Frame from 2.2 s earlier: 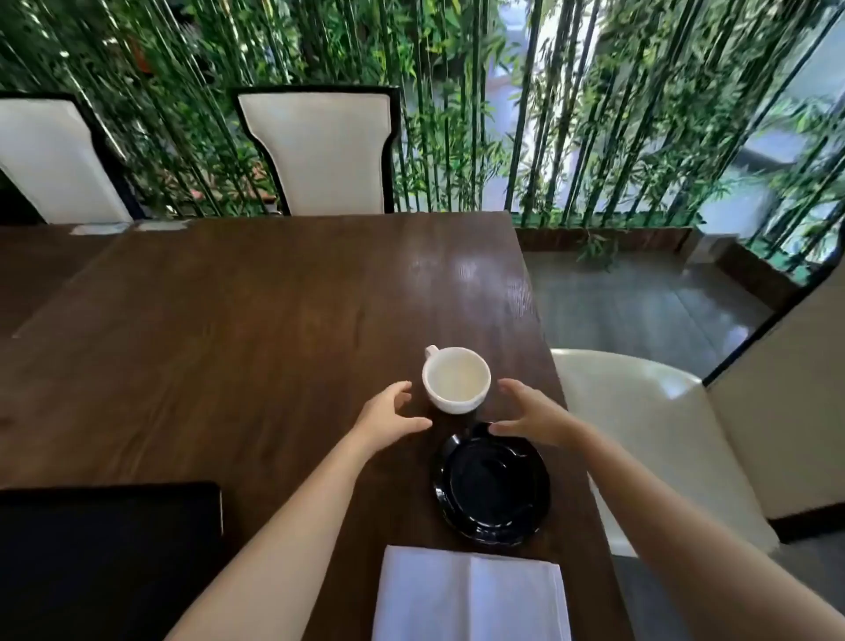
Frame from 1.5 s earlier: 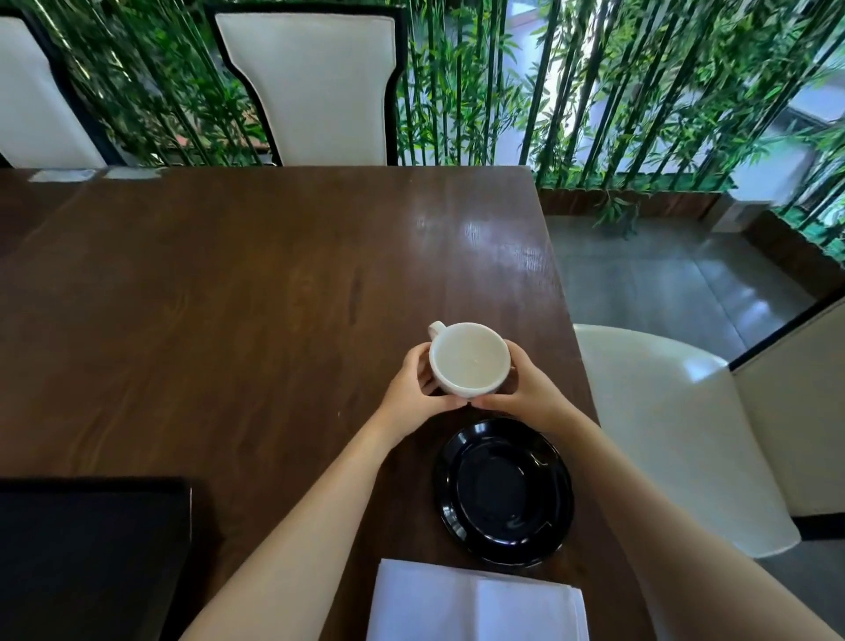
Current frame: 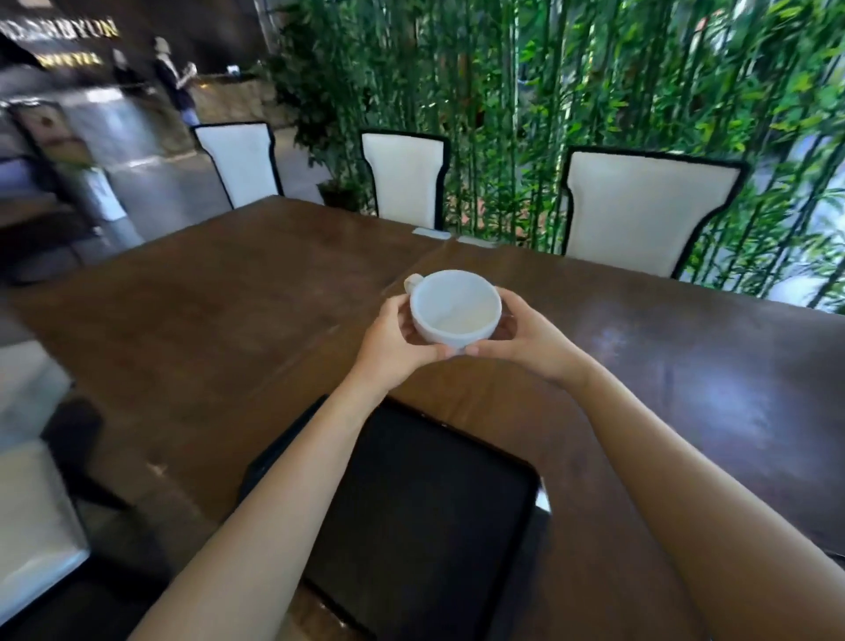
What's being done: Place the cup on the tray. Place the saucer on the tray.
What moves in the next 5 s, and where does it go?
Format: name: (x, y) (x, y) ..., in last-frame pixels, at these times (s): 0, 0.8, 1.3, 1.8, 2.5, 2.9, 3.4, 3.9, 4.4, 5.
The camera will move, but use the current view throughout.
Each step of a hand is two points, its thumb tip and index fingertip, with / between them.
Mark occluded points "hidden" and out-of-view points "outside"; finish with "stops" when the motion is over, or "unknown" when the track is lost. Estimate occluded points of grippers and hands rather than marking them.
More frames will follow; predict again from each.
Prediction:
white cup: (456, 308) (376, 422) stops
black saucer: outside outside outside outside outside outside outside outside outside (830, 527)
left hand: (458, 352)/(418, 297) (388, 447)/(346, 418) (387, 450)/(346, 420) (368, 465)/(347, 432) (462, 416)/(455, 391) (677, 423)/(654, 390) outside/(835, 469) (813, 601)/(795, 551) (799, 606)/(793, 552) (738, 518)/(734, 459)
right hand: (464, 350)/(472, 290) (388, 453)/(389, 403) (389, 453)/(386, 404) (407, 452)/(406, 406) (535, 424)/(538, 391) (796, 466)/(791, 437) outside outside outside outside

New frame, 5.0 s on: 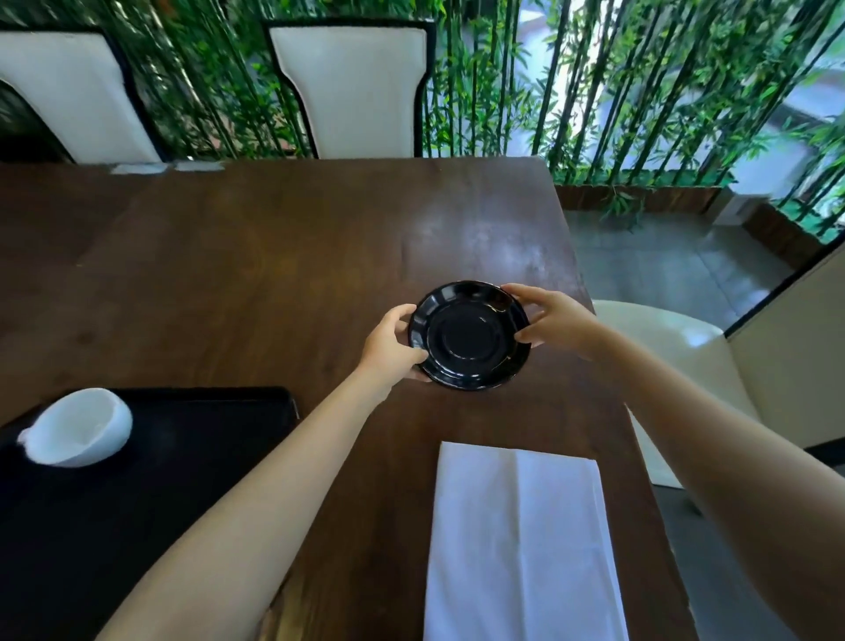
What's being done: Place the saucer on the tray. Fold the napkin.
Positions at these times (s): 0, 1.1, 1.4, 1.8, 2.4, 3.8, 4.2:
black saucer: (469, 334) (158, 417) (178, 446) (188, 452) stops
white cloth napkin: (522, 546) (522, 546) (522, 546) (522, 546) (522, 546) (522, 546) (503, 523)
left hand: (426, 356)/(418, 308) (113, 453)/(90, 407) (139, 482)/(120, 436) (148, 489)/(131, 445) (160, 484)/(142, 446) (410, 430)/(400, 404) (490, 529)/(478, 489)
right hand: (521, 344)/(491, 290) (242, 390)/(203, 351) (249, 419)/(211, 388) (254, 425)/(220, 395) (253, 426)/(227, 395) (506, 449)/(494, 417) (576, 487)/(568, 439)

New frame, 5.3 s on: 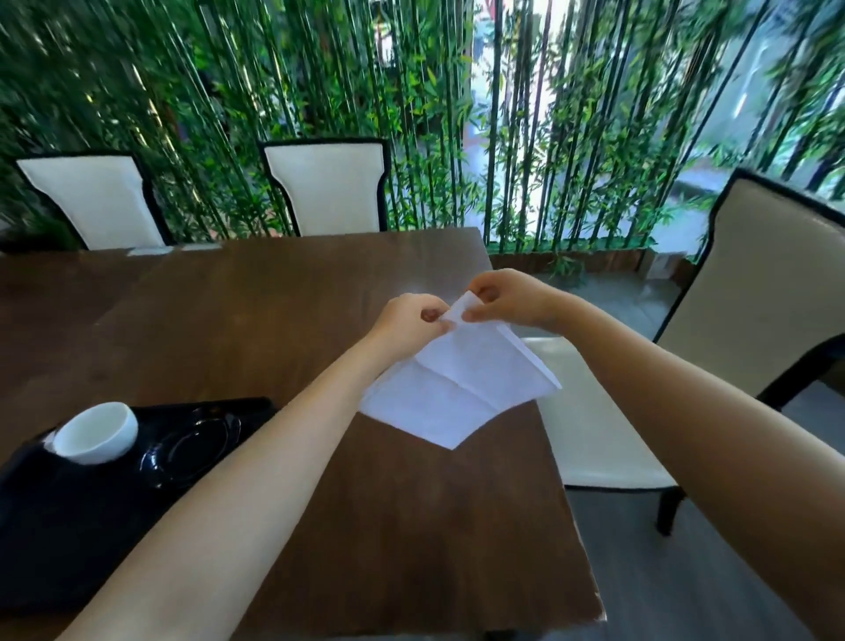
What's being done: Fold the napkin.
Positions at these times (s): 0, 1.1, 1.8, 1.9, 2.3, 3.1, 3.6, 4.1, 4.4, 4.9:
white cloth napkin: (459, 377) (430, 389) (433, 391) (436, 420) (438, 460) (440, 458) (440, 458) (442, 458) (458, 458) (445, 456)
left hand: (452, 321)/(451, 325) (378, 321)/(377, 327) (356, 430)/(364, 425) (356, 467)/(368, 461) (380, 511)/(382, 504) (378, 424)/(382, 427) (408, 445)/(400, 419) (411, 446)/(401, 417) (450, 429)/(438, 399) (413, 441)/(401, 415)
right hand: (463, 316)/(468, 313) (487, 324)/(480, 336) (496, 395)/(495, 394) (496, 428)/(497, 430) (505, 497)/(503, 497) (490, 416)/(490, 421) (419, 444)/(421, 421) (471, 438)/(473, 412) stops

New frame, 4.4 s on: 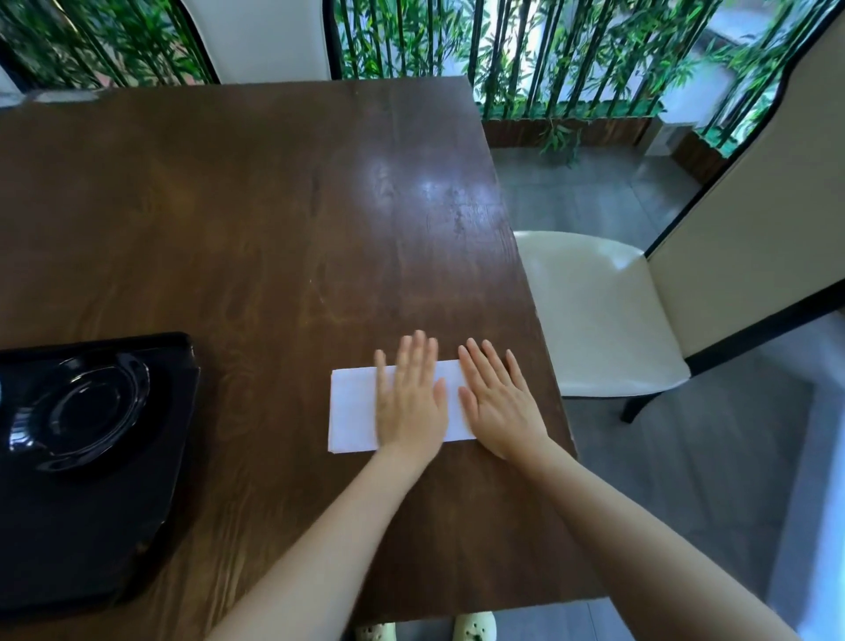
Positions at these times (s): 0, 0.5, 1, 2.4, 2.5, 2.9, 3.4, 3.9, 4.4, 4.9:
white cloth napkin: (446, 403) (429, 402) (421, 411) (385, 432) (385, 431) (387, 437) (386, 438) (379, 442) (437, 331) (451, 126)
left hand: (438, 375)/(421, 336) (390, 390)/(373, 353) (399, 436)/(385, 394) (337, 414)/(350, 399) (336, 413)/(350, 400) (350, 387)/(360, 353) (374, 418)/(367, 379) (394, 382)/(372, 381) (418, 271)/(403, 281) (352, 17)/(366, 102)
right hand: (463, 384)/(465, 348) (463, 384)/(463, 346) (458, 377)/(487, 358) (367, 494)/(373, 450) (358, 499)/(369, 444) (415, 420)/(427, 379) (402, 448)/(417, 398) (399, 451)/(418, 398) (475, 284)/(473, 308) (549, 6)/(539, 134)

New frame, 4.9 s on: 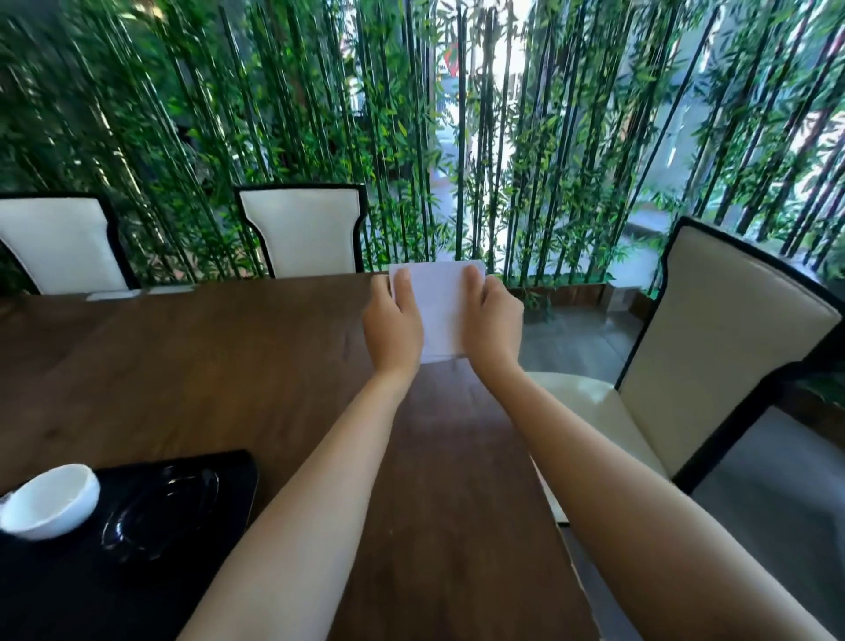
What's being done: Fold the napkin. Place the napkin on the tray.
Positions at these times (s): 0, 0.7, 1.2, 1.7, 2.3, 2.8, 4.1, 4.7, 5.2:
white cup: (50, 502) (50, 502) (50, 502) (50, 502) (50, 502) (50, 502) (50, 502) (56, 501) (71, 490)
white cloth napkin: (438, 311) (291, 343) outside (2, 582) (32, 627) (20, 639) stops
left hand: (397, 272)/(402, 300) (228, 306)/(239, 333) outside outside outside/(0, 600) outside (105, 537)/(121, 516) (9, 527)/(6, 522) (37, 508)/(27, 502)
right hand: (475, 266)/(478, 310) (321, 287)/(338, 331) (39, 345)/(68, 391) (81, 515)/(89, 541) outside/(93, 588) outside/(67, 621) (215, 486)/(215, 474) (93, 493)/(106, 449) (82, 504)/(95, 463)

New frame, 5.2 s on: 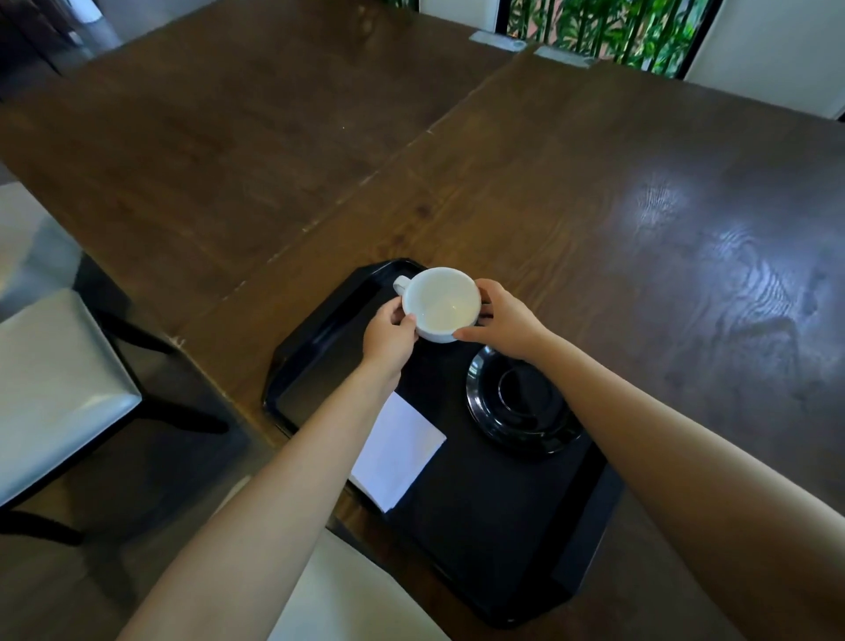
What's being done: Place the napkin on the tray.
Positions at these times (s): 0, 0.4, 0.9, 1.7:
left hand: (416, 311)/(407, 293) (416, 369)/(399, 337) (427, 450)/(396, 399) (463, 454)/(423, 402)
right hand: (452, 334)/(467, 288) (492, 388)/(535, 307) (509, 448)/(574, 356) (565, 518)/(592, 406)

